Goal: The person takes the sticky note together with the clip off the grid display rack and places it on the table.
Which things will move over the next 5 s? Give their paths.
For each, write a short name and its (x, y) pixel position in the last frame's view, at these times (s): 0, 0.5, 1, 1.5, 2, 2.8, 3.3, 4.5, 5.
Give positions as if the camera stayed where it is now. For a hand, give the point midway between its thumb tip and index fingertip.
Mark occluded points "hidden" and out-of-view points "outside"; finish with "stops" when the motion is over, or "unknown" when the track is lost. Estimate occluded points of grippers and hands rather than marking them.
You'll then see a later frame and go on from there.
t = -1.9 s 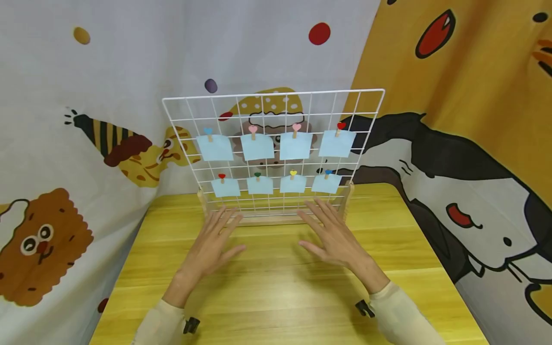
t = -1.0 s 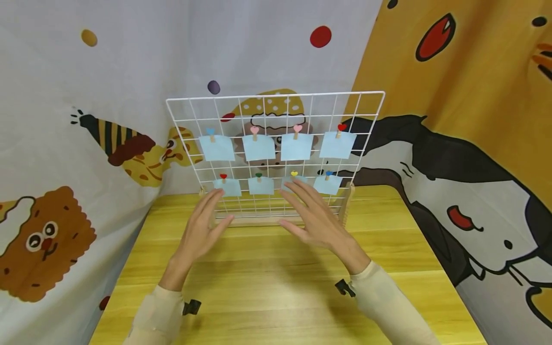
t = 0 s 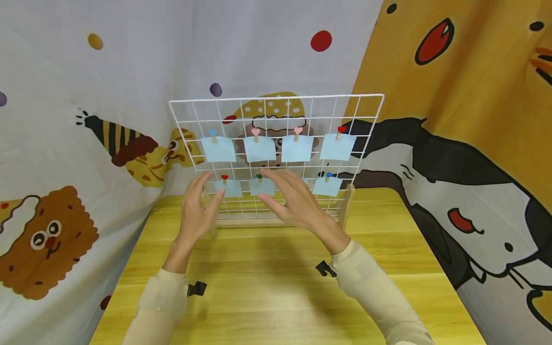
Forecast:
left hand: (219, 182) (212, 173) (211, 167) (211, 163) stops
right hand: (261, 184) (250, 174) (237, 159) (225, 148) (217, 142) (210, 138) stops

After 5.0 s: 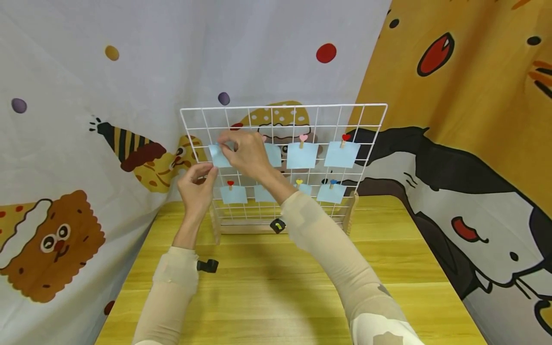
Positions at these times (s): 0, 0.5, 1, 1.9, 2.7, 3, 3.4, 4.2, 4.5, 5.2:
light blue sticky note: (220, 156) (220, 157) (219, 157) (224, 170) (223, 192) (225, 198) (227, 213) (230, 234) (231, 238) (232, 244)
wooden clip with light blue heart: (220, 143) (220, 143) (221, 143) (231, 154) (266, 182) (282, 193) (306, 209) (351, 241) (358, 246) (362, 249)
left hand: (215, 165) (214, 167) (214, 167) (213, 180) (213, 205) (215, 211) (217, 226) (220, 246) (221, 249) (222, 254)
right hand: (221, 143) (220, 144) (221, 143) (231, 156) (269, 185) (284, 194) (307, 210) (353, 240) (361, 245) (367, 247)

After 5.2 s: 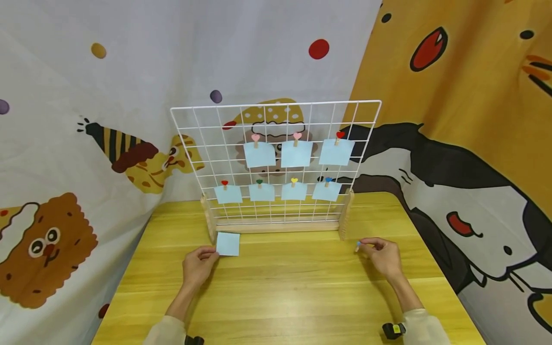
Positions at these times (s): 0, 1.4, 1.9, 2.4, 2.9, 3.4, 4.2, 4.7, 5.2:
left hand: (217, 254) (216, 256) (216, 256) (214, 257) (215, 256) (216, 256) (216, 255) (210, 249) (211, 237)
right hand: (363, 244) (358, 241) (356, 241) (356, 241) (355, 241) (355, 240) (355, 238) (360, 231) (359, 224)

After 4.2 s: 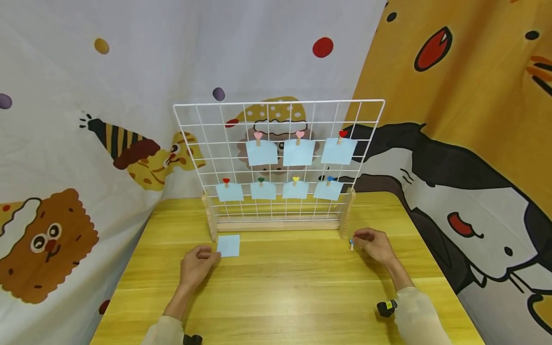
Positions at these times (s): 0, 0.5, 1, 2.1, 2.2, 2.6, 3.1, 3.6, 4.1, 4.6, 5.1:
left hand: (216, 253) (211, 246) (212, 235) (229, 203) (230, 201) (236, 194) (243, 184) (247, 174) (250, 169) (252, 166) (253, 164)
right hand: (356, 238) (361, 231) (360, 223) (335, 204) (333, 203) (325, 199) (310, 194) (300, 188) (291, 177) (282, 164) (273, 152)

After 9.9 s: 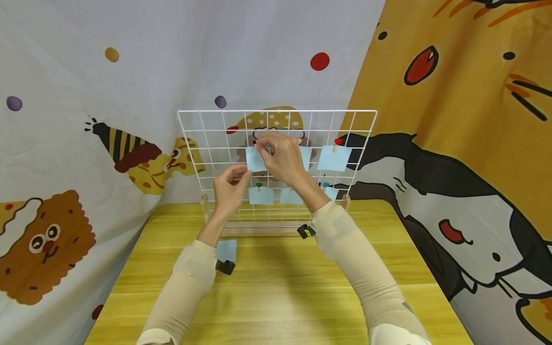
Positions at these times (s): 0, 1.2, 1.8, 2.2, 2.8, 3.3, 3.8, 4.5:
light blue sticky note: (256, 160) (257, 163) (255, 169) (253, 172) (252, 180) (250, 191) (246, 202) (249, 222)
wooden clip with pink heart: (257, 144) (259, 144) (263, 150) (268, 153) (279, 166) (291, 179) (300, 193) (315, 211)
left hand: (251, 169) (249, 172) (246, 178) (243, 182) (242, 191) (239, 201) (236, 214) (239, 233)
right hand: (258, 144) (260, 143) (264, 145) (269, 152) (280, 167) (292, 178) (303, 193) (317, 211)

